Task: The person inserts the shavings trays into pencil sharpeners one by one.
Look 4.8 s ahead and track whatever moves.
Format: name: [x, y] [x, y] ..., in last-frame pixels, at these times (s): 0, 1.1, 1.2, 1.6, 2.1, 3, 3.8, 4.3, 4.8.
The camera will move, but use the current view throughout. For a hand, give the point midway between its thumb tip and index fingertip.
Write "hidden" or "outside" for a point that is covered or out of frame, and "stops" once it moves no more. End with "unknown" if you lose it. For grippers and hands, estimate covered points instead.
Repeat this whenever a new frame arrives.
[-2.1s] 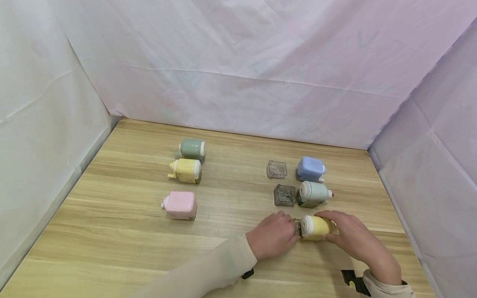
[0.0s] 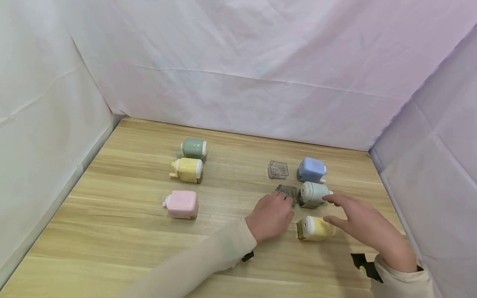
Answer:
dark smoky shavings tray: [287, 195] [287, 197] [287, 197] [287, 196] [287, 196] [295, 195] stops
left hand: [290, 210] [284, 198] [284, 197] [284, 195] [284, 195] [293, 194] [302, 194] [298, 198] [296, 212]
right hand: [325, 210] [317, 185] [318, 185] [321, 187] [320, 193] stops

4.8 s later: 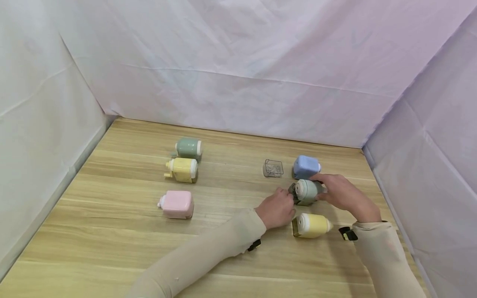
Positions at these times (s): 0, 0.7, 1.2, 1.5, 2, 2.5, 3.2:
left hand: [291, 209] [294, 209] [291, 208] [287, 201] [277, 175] [273, 167] [271, 167]
right hand: [314, 192] [313, 192] [313, 192] [314, 190] [317, 175] [313, 169] [315, 170]

